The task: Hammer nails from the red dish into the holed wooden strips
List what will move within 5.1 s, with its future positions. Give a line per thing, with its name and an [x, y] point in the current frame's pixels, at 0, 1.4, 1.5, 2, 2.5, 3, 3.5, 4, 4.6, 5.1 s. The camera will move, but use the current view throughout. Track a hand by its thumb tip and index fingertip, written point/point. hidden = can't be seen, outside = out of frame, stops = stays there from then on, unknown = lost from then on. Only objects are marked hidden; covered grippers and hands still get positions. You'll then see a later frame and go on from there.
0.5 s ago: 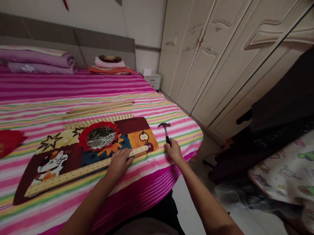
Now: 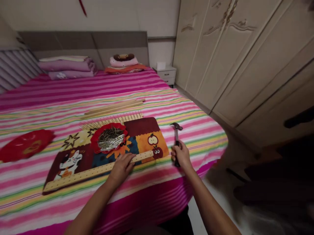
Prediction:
claw hammer: [177, 141] [177, 156] [177, 157] [177, 157] [177, 158] [177, 158] [173, 160] [163, 166] [171, 174] [171, 179]
metal nail: hidden [107, 143] [106, 144] [134, 151] [147, 148] [149, 148] [150, 150] [151, 150] hidden hidden
left hand: [133, 162]/[137, 156] [111, 142]/[107, 144] [109, 143]/[105, 144] [136, 153]/[134, 150] [151, 147]/[147, 148] [151, 148]/[149, 150] [150, 150]/[151, 152] [150, 150]/[152, 153] [129, 144]/[133, 142] [118, 141]/[119, 143]
right hand: [174, 141]/[173, 140] [172, 152]/[173, 155] [173, 152]/[173, 156] [172, 152]/[170, 151] [173, 152]/[170, 151] [173, 152]/[170, 151] [171, 155]/[168, 157] [161, 168]/[156, 163] [167, 181]/[169, 172] [168, 183]/[170, 178]

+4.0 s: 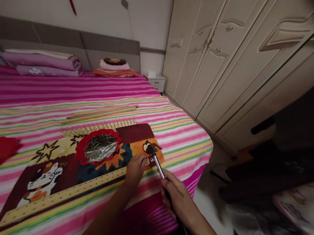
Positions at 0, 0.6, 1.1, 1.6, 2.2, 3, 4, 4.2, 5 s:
claw hammer: [162, 175] [169, 183] [169, 189] [167, 189] [169, 192] [170, 194] [159, 184] [154, 181] [164, 189]
metal nail: hidden hidden hidden [108, 149] [122, 154] [137, 159] [141, 161] [141, 161] hidden
left hand: [146, 159]/[147, 161] [123, 153]/[127, 151] [109, 150]/[110, 153] [108, 149]/[109, 150] [124, 156]/[122, 148] [140, 159]/[139, 157] [141, 161]/[141, 162] [141, 161]/[141, 163] [109, 151]/[111, 154]
right hand: [161, 177]/[155, 173] [168, 191]/[167, 181] [168, 193]/[168, 187] [165, 193]/[165, 189] [166, 195]/[166, 192] [166, 196]/[166, 195] [160, 185]/[157, 171] [153, 181]/[151, 169] [163, 196]/[164, 181]

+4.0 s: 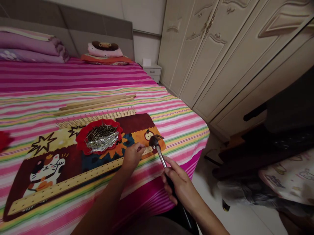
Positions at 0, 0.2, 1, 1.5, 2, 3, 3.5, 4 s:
claw hammer: [165, 166] [160, 165] [170, 171] [169, 173] [170, 175] [158, 168] [164, 171] [166, 172]
metal nail: hidden hidden hidden [109, 137] [136, 149] [141, 149] hidden hidden
left hand: [145, 148]/[144, 150] [144, 148]/[144, 151] [112, 141]/[114, 143] [112, 138]/[111, 135] [137, 149]/[136, 147] [141, 149]/[142, 152] [134, 147]/[136, 146] [106, 144]/[108, 147]
right hand: [166, 168]/[162, 156] [159, 164]/[155, 154] [170, 176]/[168, 164] [170, 176]/[168, 165] [170, 179]/[168, 166] [158, 169]/[155, 156] [165, 174]/[162, 160] [166, 177]/[165, 164]

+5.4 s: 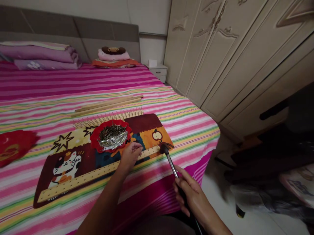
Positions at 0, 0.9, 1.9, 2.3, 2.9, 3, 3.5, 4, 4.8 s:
claw hammer: [175, 174] [162, 167] [173, 172] [172, 172] [172, 172] [173, 172] [173, 173] [172, 174] [156, 169]
metal nail: hidden hidden hidden hidden [130, 148] [132, 149] [138, 149] [139, 151] [139, 152]
left hand: [144, 147]/[141, 147] [144, 150]/[144, 149] [118, 144]/[119, 145] unknown
right hand: [175, 177]/[173, 164] [162, 168]/[159, 156] [173, 175]/[172, 163] [172, 175]/[171, 164] [172, 176]/[171, 164] [172, 177]/[171, 164] [173, 178]/[171, 165] [171, 178]/[170, 165] [155, 170]/[150, 158]

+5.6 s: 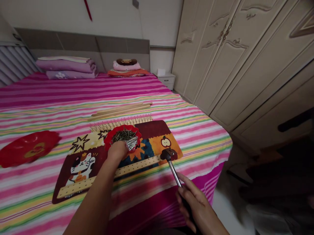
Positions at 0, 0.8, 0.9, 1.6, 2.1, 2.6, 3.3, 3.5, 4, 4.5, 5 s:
claw hammer: [178, 181] [176, 182] [176, 182] [179, 186] [179, 186] [167, 180] [177, 181] [177, 182] [175, 182] [177, 184] [177, 186]
metal nail: hidden [123, 143] [123, 144] [144, 156] [144, 158] [145, 159] hidden hidden hidden hidden hidden
metal nail: hidden hidden hidden hidden hidden hidden hidden hidden [124, 145] [133, 155] [139, 160]
left hand: [127, 149]/[127, 151] [127, 144]/[124, 142] [126, 144]/[124, 142] [145, 157]/[144, 157] [145, 158]/[144, 159] [145, 160]/[145, 161] [124, 149]/[126, 147] [124, 149]/[127, 150] [125, 146]/[124, 146] [135, 155]/[131, 155] [142, 159]/[139, 160]
right hand: [179, 185]/[176, 172] [177, 186]/[174, 174] [177, 187]/[174, 174] [179, 188]/[176, 175] [178, 189]/[175, 174] [168, 182]/[163, 169] [178, 186]/[176, 174] [178, 187]/[176, 174] [176, 187]/[174, 175] [178, 190]/[175, 176] [178, 191]/[175, 176]

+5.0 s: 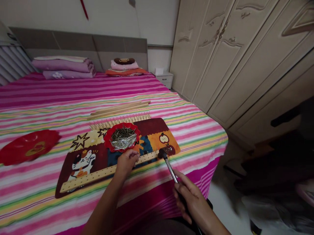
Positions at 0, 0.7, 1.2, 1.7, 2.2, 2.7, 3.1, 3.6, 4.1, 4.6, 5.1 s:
holed wooden strip: [113, 170] [113, 170] [113, 170] [113, 170] [113, 170] [113, 170] [119, 166] [118, 166] [112, 169] stops
claw hammer: [174, 178] [154, 172] [170, 174] [171, 176] [170, 177] [169, 176] [169, 179] [170, 181] [169, 183] [169, 183] [160, 177]
metal nail: hidden hidden hidden hidden [120, 142] [117, 151] [122, 153] [128, 155] [129, 158] [134, 156] [135, 158]
left hand: [141, 154]/[138, 155] [140, 156]/[139, 159] [126, 147]/[128, 147] [125, 144]/[125, 147] [121, 141]/[121, 142] [119, 151]/[115, 153] [119, 163]/[118, 163] [125, 155]/[126, 155] [128, 158]/[128, 160] [135, 156]/[134, 156] [135, 158]/[136, 159]
right hand: [174, 181]/[172, 169] [154, 174]/[149, 164] [171, 179]/[167, 167] [171, 180]/[168, 169] [169, 179]/[167, 170] [169, 181]/[166, 170] [168, 183]/[167, 170] [168, 184]/[167, 171] [167, 186]/[166, 172] [167, 187]/[166, 172] [161, 179]/[155, 168]

